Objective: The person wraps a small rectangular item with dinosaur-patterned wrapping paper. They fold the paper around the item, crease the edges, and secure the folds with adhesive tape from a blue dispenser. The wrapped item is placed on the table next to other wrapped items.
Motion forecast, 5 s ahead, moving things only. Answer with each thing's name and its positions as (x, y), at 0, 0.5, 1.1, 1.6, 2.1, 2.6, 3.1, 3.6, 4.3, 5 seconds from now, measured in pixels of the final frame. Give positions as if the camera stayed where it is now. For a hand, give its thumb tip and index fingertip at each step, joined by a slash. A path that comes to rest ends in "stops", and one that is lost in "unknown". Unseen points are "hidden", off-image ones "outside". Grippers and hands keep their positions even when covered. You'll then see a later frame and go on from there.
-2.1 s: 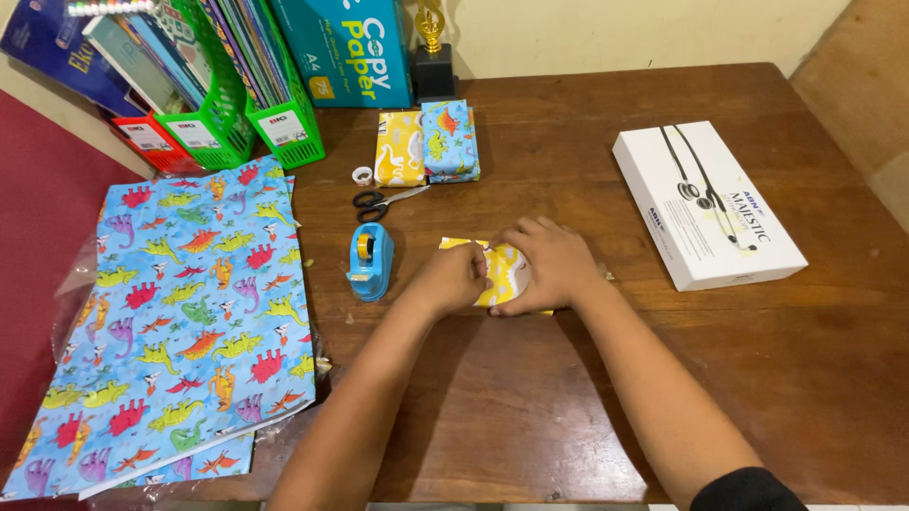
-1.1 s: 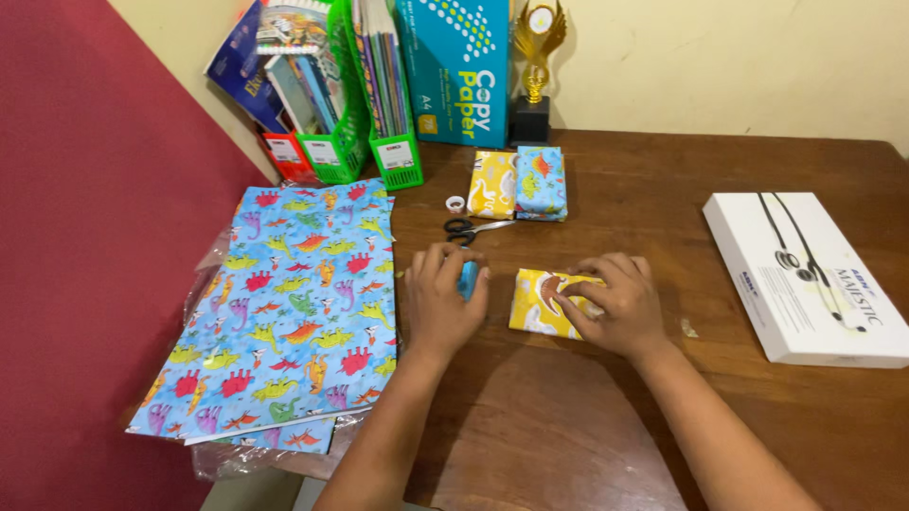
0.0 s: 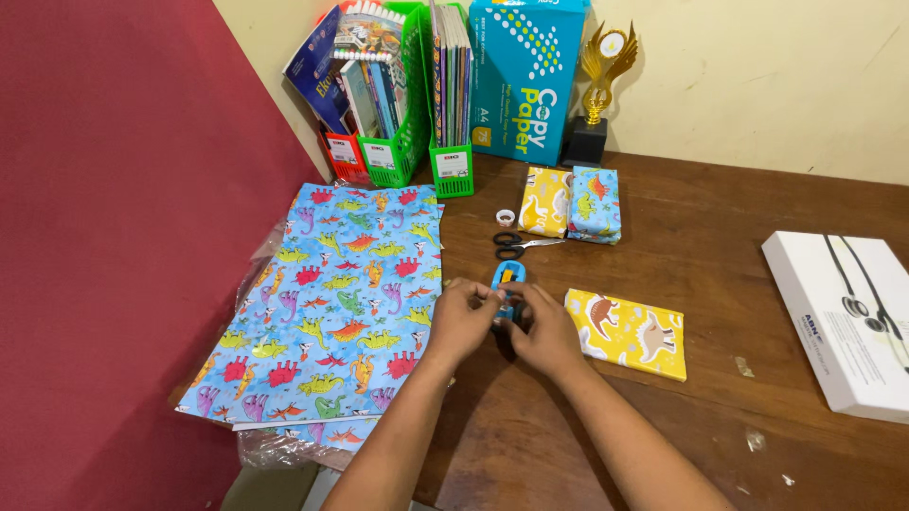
small package in yellow dinosaur wrapping paper: (626, 334) (626, 334) (626, 334) (626, 334) (643, 348) (613, 356) (626, 352) stops
left hand: (499, 294)/(491, 298) (489, 332)/(480, 338) (495, 329)/(489, 335) (497, 338)/(491, 337) (564, 357)/(552, 353) (658, 314)/(650, 311) (676, 349)/(665, 349) (666, 356)/(657, 353) (667, 362)/(648, 340) (666, 363)/(647, 346)
right hand: (503, 324)/(505, 287) (493, 317)/(496, 298) (505, 326)/(502, 304) (514, 338)/(504, 309) (655, 334)/(664, 308) (675, 355)/(680, 350) (683, 338)/(674, 338) (681, 345)/(686, 344) (680, 350)/(684, 347) (695, 357)/(696, 349)

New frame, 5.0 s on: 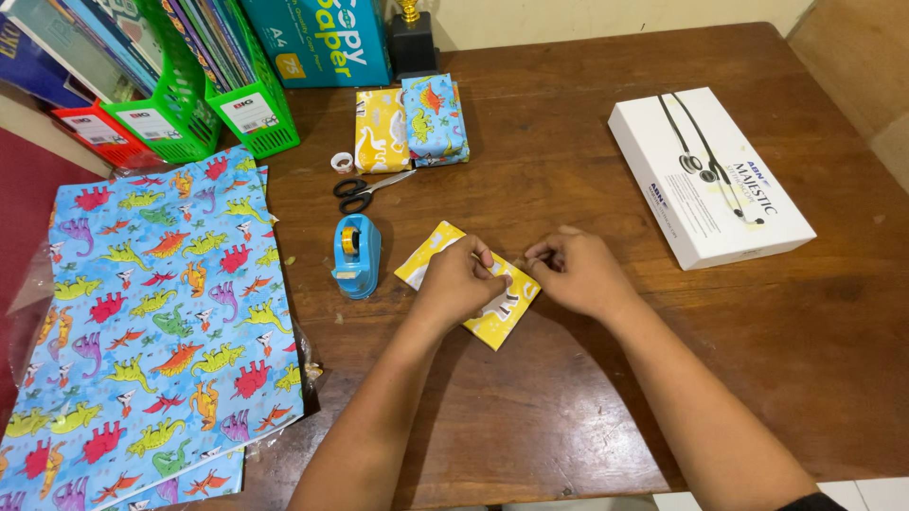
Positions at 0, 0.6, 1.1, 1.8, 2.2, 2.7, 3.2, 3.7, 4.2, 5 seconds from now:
left hand: (507, 281)/(486, 269) (509, 277)/(486, 267) (508, 274)/(483, 262) (495, 245)/(476, 243) (492, 240)/(474, 238) (500, 245)/(479, 241) (503, 244)/(483, 241) (503, 242)/(485, 238) (496, 240)/(474, 228) (495, 253)/(477, 233)
right hand: (534, 265)/(535, 255) (514, 299)/(529, 263) (528, 277)/(531, 256) (529, 271)/(530, 246) (518, 272)/(524, 237) (506, 288)/(524, 238) (509, 292)/(516, 229) (507, 292)/(522, 235) (505, 294)/(523, 235) (512, 281)/(509, 234)

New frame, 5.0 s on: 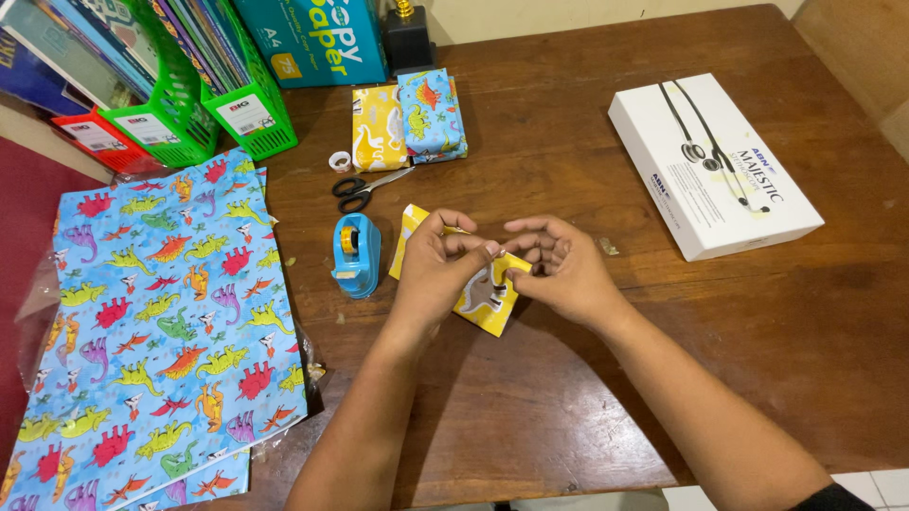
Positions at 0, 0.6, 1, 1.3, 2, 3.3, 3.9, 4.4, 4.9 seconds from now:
small package in yellow dinosaur wrapping paper: (460, 270) (473, 267) (471, 271) (473, 272) (502, 255) (495, 280) (498, 269) (514, 282) (511, 285)
left hand: (492, 247)/(473, 228) (507, 261)/(481, 258) (511, 266)/(481, 264) (512, 268)/(476, 273) (474, 235)/(432, 197) (531, 362)/(514, 328) (474, 335)/(475, 316) (500, 338)/(480, 331) (466, 291)/(452, 259)
right hand: (510, 276)/(506, 228) (526, 255)/(518, 231) (513, 259)/(521, 231) (515, 259)/(535, 236) (539, 249)/(557, 208) (524, 288)/(529, 269) (520, 293)/(540, 280) (522, 268)/(535, 244) (488, 345)/(536, 261)

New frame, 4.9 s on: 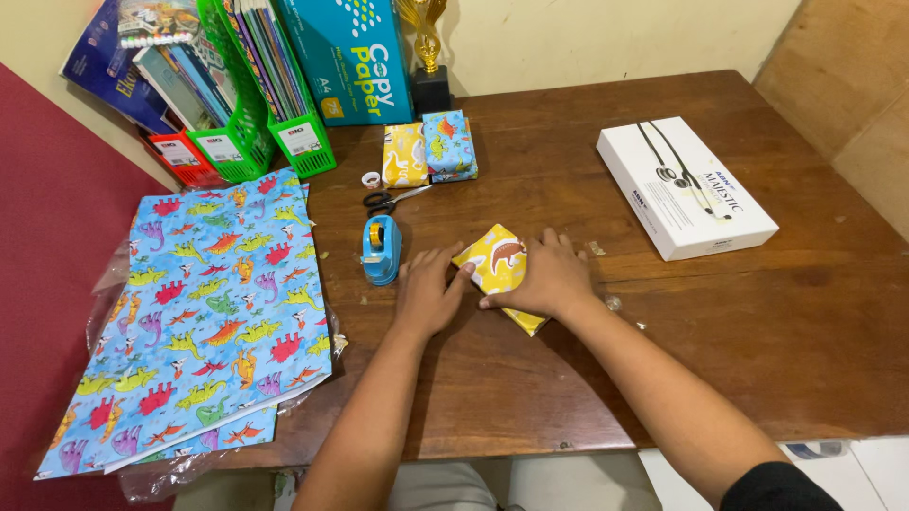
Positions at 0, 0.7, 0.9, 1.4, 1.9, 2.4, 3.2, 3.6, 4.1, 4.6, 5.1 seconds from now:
left hand: (471, 266)/(460, 243) (453, 253)/(452, 248) (460, 262)/(447, 243) (340, 243)/(326, 249) (357, 250)/(353, 260) (342, 260)/(339, 264) (363, 282)/(360, 292) (366, 283)/(362, 297) (388, 289)/(380, 294) (466, 258)/(461, 257) (467, 248)/(467, 246)
right hand: (487, 312)/(528, 249) (499, 319)/(471, 238) (488, 305)/(481, 239) (453, 308)/(438, 264) (370, 276)/(363, 247) (366, 275)/(366, 259) (365, 276)/(373, 263) (369, 279)/(377, 265) (395, 253)/(392, 232) (490, 299)/(492, 247) (493, 309)/(495, 241)

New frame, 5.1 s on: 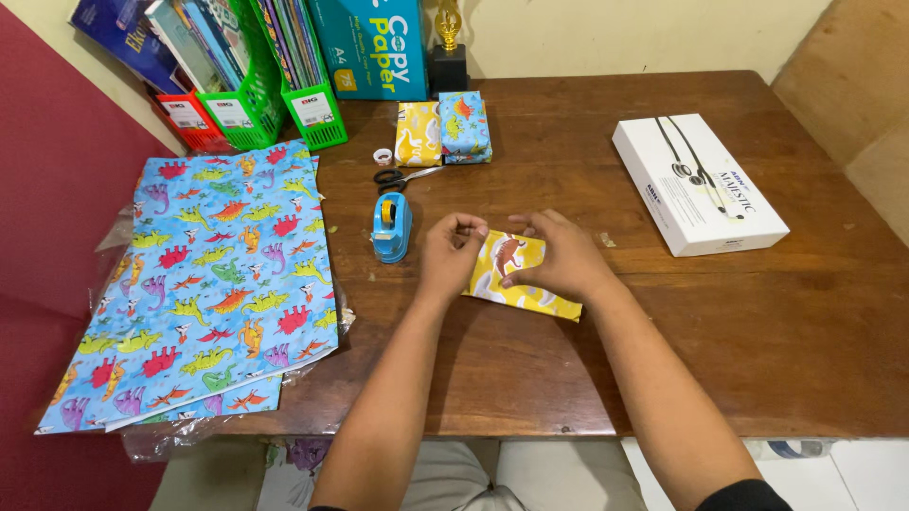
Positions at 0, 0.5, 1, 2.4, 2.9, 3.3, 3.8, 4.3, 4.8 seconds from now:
small package in yellow dinosaur wrapping paper: (523, 274) (525, 263) (523, 262) (526, 264) (556, 239) (534, 242) (516, 260) (515, 262) (517, 249)
left hand: (484, 227)/(483, 225) (487, 226)/(489, 235) (488, 229)/(489, 238) (499, 250)/(456, 257) (492, 236)/(470, 245) (503, 242)/(505, 232) (491, 249)/(481, 235) (499, 302)/(486, 282) (500, 291)/(489, 279)
right hand: (508, 288)/(514, 220) (504, 270)/(503, 216) (512, 273)/(489, 222) (501, 273)/(513, 225) (545, 227)/(572, 204) (565, 196)/(558, 210) (537, 236)/(561, 209) (517, 298)/(506, 241) (515, 299)/(497, 251)

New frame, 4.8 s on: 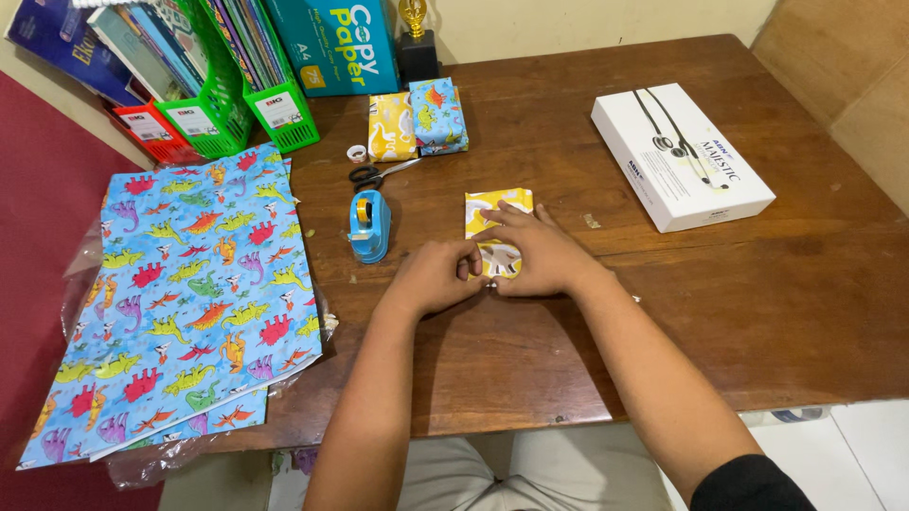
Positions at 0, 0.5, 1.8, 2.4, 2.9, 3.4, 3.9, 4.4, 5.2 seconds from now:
small package in yellow dinosaur wrapping paper: (501, 238) (501, 228) (500, 219) (500, 209) (500, 209) (504, 213) (502, 197) (485, 206) (499, 211)
left hand: (484, 284)/(472, 272) (461, 278)/(475, 266) (461, 250)/(460, 245) (471, 251)/(471, 227) (472, 243)/(469, 231) (480, 255)/(484, 248) (478, 237)/(468, 208) (449, 218)/(444, 187) (481, 258)/(473, 244)
right hand: (501, 290)/(479, 242) (505, 279)/(482, 244) (489, 275)/(488, 243) (496, 239)/(495, 231) (496, 234)/(500, 226) (525, 218)/(535, 220) (533, 215)/(537, 189) (527, 221)/(526, 205) (509, 253)/(507, 239)

